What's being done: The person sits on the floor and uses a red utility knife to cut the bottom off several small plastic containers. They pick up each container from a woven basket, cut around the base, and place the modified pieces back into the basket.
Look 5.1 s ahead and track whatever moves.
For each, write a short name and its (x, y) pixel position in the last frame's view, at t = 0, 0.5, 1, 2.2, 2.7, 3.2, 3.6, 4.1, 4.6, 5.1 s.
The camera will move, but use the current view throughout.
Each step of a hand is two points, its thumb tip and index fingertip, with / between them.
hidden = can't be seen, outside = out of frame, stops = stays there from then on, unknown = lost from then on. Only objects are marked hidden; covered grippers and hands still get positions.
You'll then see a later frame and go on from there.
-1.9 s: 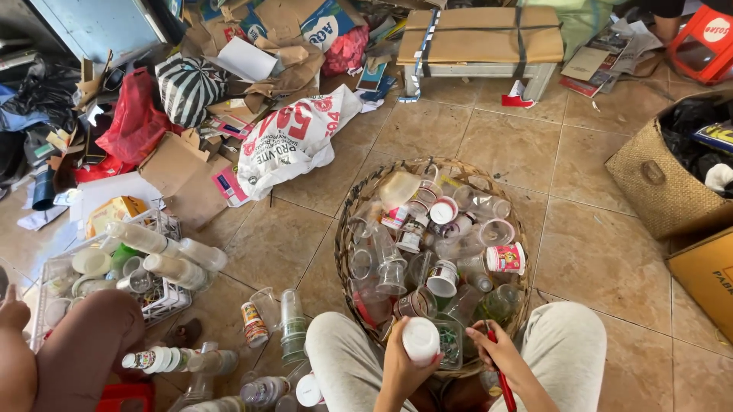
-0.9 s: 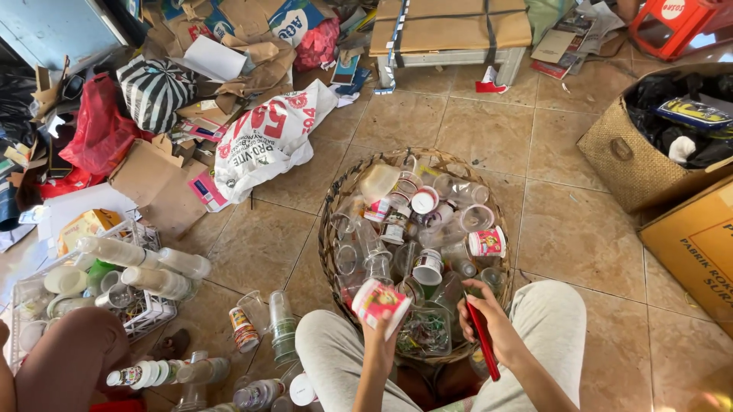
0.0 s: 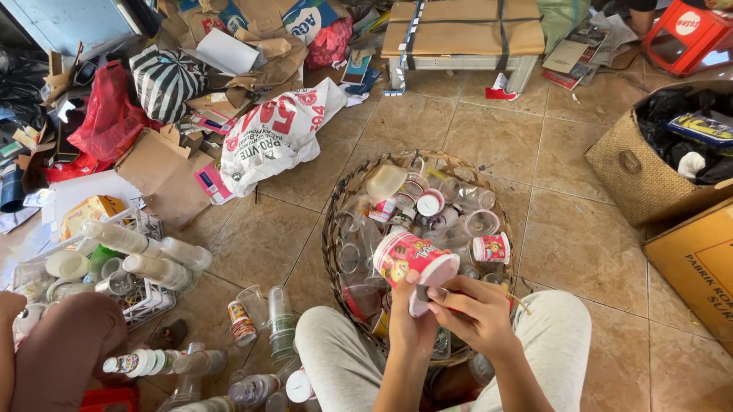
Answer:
pink printed plastic cup: (415, 264) (421, 269) (419, 272) (411, 277) (413, 280) (411, 279) (415, 275) (411, 281) (404, 271) (420, 292)
red utility knife: (460, 304) (464, 303) (466, 299) (458, 290) (466, 287) (469, 286) (463, 294) (463, 278) (461, 289) (490, 274)
left hand: (410, 276)/(425, 261) (418, 280)/(429, 275) (421, 280)/(431, 280) (417, 282)/(432, 273) (417, 288)/(427, 268) (422, 289)/(412, 268) (422, 284)/(427, 268) (426, 293)/(413, 272) (413, 284)/(432, 270) (444, 312)/(413, 266)
right hand: (431, 308)/(434, 299) (435, 307)/(441, 302) (436, 302)/(446, 303) (431, 292)/(438, 291) (442, 283)/(449, 285) (444, 285)/(450, 283) (439, 295)/(444, 293) (443, 273)/(440, 272) (438, 292)/(439, 288) (470, 265)/(466, 255)

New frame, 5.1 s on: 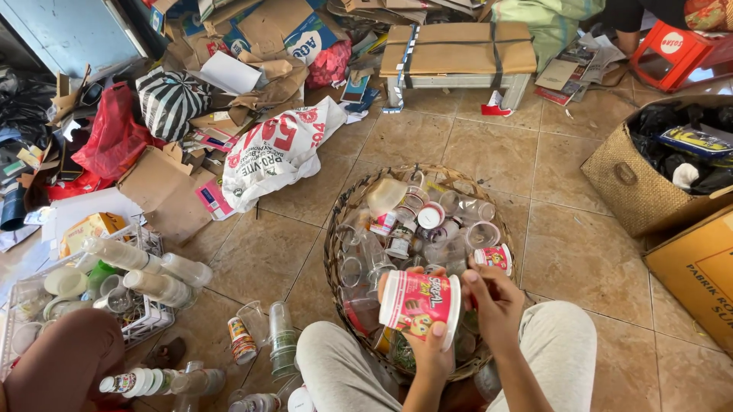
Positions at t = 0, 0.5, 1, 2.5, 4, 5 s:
pink printed plastic cup: (420, 304) (421, 282) (420, 289) (418, 291) (402, 285) (398, 287)
red utility knife: (490, 286) (481, 299) (465, 312) (477, 307) (482, 314) (484, 317)
left hand: (444, 324)/(413, 278) (418, 299)/(421, 253) (409, 295)/(431, 269) (404, 294)/(427, 269) (369, 291)/(398, 273) (370, 291)/(394, 259)
right hand: (470, 276)/(466, 266) (460, 301)/(461, 299) (440, 312)/(446, 303) (454, 307)/(459, 303) (451, 321)/(456, 316) (452, 326)/(454, 318)

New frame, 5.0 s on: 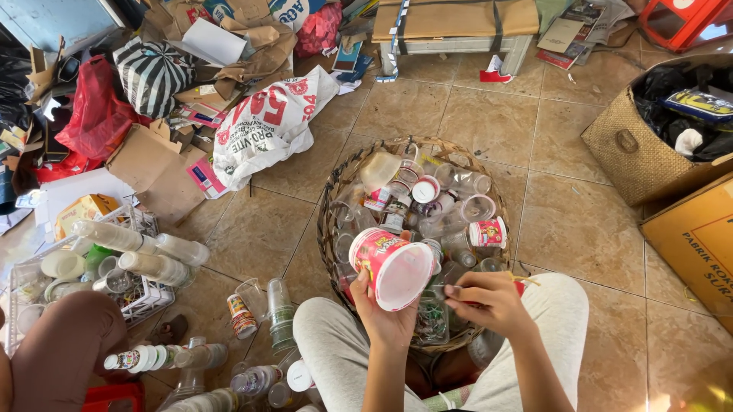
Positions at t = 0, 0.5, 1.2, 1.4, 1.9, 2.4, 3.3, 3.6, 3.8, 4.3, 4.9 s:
pink printed plastic cup: (391, 267) (393, 247) (394, 259) (398, 264) (394, 266) (377, 276) (396, 266) (393, 267) (390, 269) (385, 275) (379, 267)
red utility knife: (479, 294) (470, 293) (463, 296) (473, 288) (463, 293) (456, 292) (467, 279) (462, 281) (460, 281) (478, 276) (476, 281)
left hand: (362, 272)/(387, 238) (361, 243)/(389, 222) (363, 250)/(394, 222) (367, 250)/(394, 231) (365, 257)/(386, 236) (351, 263)/(372, 244) (371, 247)/(388, 236) (369, 253)/(386, 244) (366, 255)/(382, 246) (353, 256)/(378, 245) (349, 262)/(371, 242)
right hand: (446, 304)/(449, 296) (436, 301)/(445, 297) (428, 305)/(433, 297) (445, 285)/(442, 287) (434, 292)/(434, 295) (423, 296)/(423, 296) (439, 278)/(439, 282) (435, 279)/(433, 280) (433, 280)/(431, 280) (452, 269)/(458, 276) (453, 280)/(458, 283)

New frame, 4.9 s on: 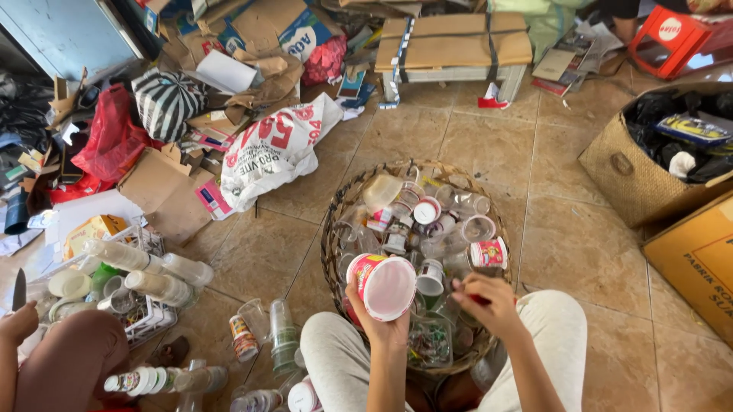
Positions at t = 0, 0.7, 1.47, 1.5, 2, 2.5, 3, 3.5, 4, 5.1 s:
pink printed plastic cup: (381, 285) (395, 283) (393, 283) (392, 285) (394, 295) (399, 283) (389, 286) (392, 291) (396, 289) (403, 294)
red utility knife: (476, 299) (468, 317) (468, 309) (468, 310) (478, 292) (465, 308) (456, 314) (460, 313) (461, 311) (472, 306)
left hand: (352, 280)/(373, 261) (360, 282)/(389, 247) (365, 280)/(389, 255) (364, 281)/(388, 256) (358, 273)/(385, 265) (370, 273)/(393, 262) (367, 281)/(377, 262) (376, 297)/(395, 264) (374, 289)/(398, 265) (376, 292)/(393, 280)
right hand: (454, 299)/(459, 301) (439, 326)/(450, 320) (435, 318)/(441, 310) (435, 319)/(440, 311) (455, 284)/(457, 287) (440, 307)/(440, 311) (426, 315)/(425, 317) (430, 319)/(437, 315) (431, 319)/(440, 313) (445, 307)/(445, 308)

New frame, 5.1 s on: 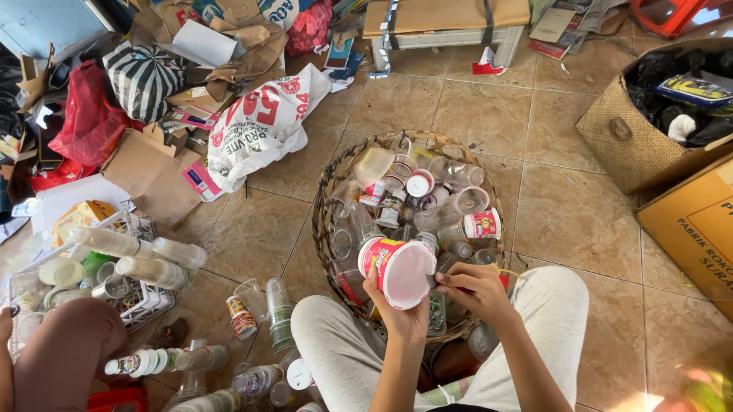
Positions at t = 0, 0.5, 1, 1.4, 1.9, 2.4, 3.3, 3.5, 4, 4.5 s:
pink printed plastic cup: (397, 271) (398, 267) (375, 311) (370, 317) (377, 317) (382, 315) (373, 270) (374, 245) (380, 231) (377, 249)
red utility knife: (467, 283) (474, 278) (513, 266) (455, 328) (462, 327) (458, 337) (452, 300) (446, 276) (454, 264) (478, 238)
left hand: (369, 270)/(387, 257) (371, 264)/(396, 248) (351, 300)/(372, 291) (347, 307)/(369, 299) (354, 305)/(378, 299) (359, 303)/(384, 298) (349, 268)/(370, 258) (341, 238)/(375, 217) (340, 228)/(372, 217) (341, 240)/(372, 233)
right hand: (440, 284)/(440, 286) (437, 282)/(445, 281) (496, 261)/(493, 262) (436, 304)/(429, 312) (440, 325)/(440, 330) (433, 323)/(431, 328) (442, 264)/(431, 242) (435, 257)/(424, 236) (421, 258)/(410, 248) (464, 227)/(457, 213)

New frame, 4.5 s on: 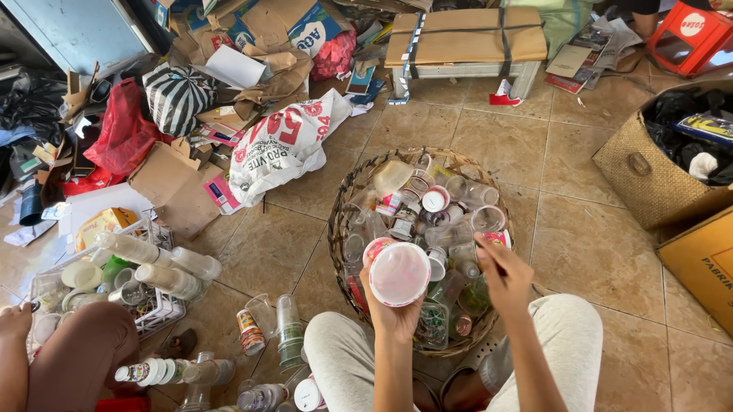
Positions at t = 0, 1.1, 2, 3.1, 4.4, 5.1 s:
pink printed plastic cup: (396, 271) (355, 275) (370, 274) (440, 271) (442, 281) (433, 283)
red utility knife: (498, 264) (469, 317) (456, 309) (472, 309) (493, 297) (494, 293)
left hand: (361, 260)/(391, 255) (327, 271)/(346, 257) (347, 267)/(366, 256) (442, 283)/(439, 269) (449, 288)/(435, 269) (449, 294)/(424, 274)
right hand: (483, 252)/(477, 238) (439, 316)/(433, 305) (424, 306)/(433, 306) (443, 308)/(449, 301) (462, 290)/(465, 288) (469, 288)/(472, 295)

